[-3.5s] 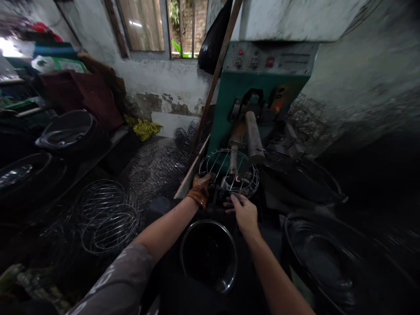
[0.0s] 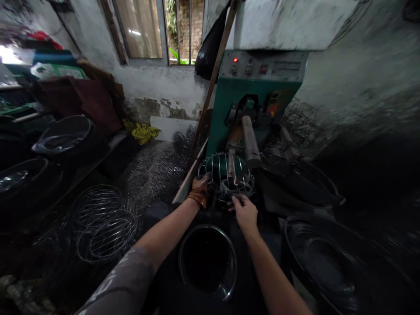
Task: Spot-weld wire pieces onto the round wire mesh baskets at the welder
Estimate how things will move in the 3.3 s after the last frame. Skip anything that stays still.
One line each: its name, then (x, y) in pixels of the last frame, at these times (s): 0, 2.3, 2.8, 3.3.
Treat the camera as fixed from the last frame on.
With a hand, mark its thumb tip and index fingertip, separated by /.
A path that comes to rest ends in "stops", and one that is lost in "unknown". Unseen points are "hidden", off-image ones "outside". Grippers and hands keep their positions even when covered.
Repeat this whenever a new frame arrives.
right hand: (233, 193)/(233, 196) (208, 287)/(199, 280) (206, 283)/(201, 282) (207, 266)/(199, 262)

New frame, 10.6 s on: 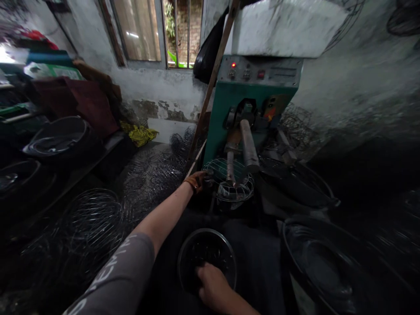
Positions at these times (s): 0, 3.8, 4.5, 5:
right hand: (204, 291)/(195, 281) (215, 277)/(204, 258) (230, 198)/(229, 200) (229, 199)/(230, 200)

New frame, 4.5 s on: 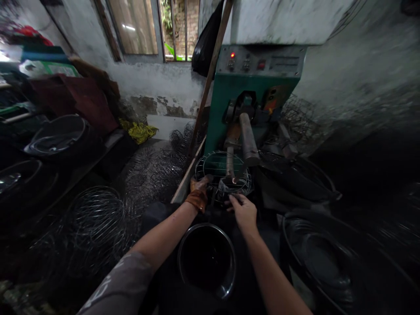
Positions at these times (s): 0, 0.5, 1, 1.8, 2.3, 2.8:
round wire mesh basket: (224, 174) (225, 174) (225, 174) (227, 171) (226, 173) (226, 184)
right hand: (229, 194)/(229, 196) (228, 194)/(230, 195) (229, 189)/(231, 192) (232, 186)/(232, 188) (235, 195)/(237, 197) (224, 207)/(224, 209)

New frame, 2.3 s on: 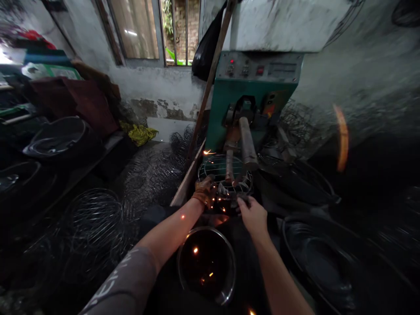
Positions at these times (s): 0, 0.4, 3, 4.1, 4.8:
round wire mesh basket: (224, 177) (225, 188) (232, 188) (227, 195) (228, 195)
right hand: (234, 199)/(236, 201) (223, 212)/(223, 213) (245, 192)/(247, 198) (236, 191)/(239, 195) (238, 191)/(242, 196)

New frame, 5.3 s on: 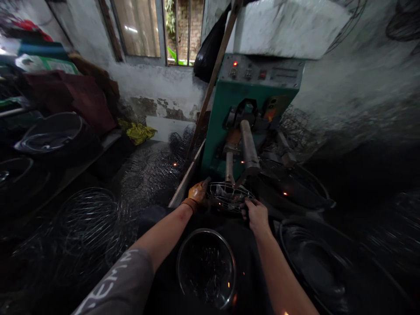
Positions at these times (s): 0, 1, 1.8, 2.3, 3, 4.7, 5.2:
left hand: (215, 202)/(211, 181) (225, 200)/(221, 181) (227, 202)/(222, 178) (214, 197)/(212, 181) (221, 199)/(220, 181) (222, 200)/(220, 182) (225, 199)/(220, 180)
right hand: (242, 195)/(245, 200) (249, 200)/(253, 207) (251, 203)/(254, 210) (231, 195)/(231, 194) (242, 197)/(242, 199) unknown

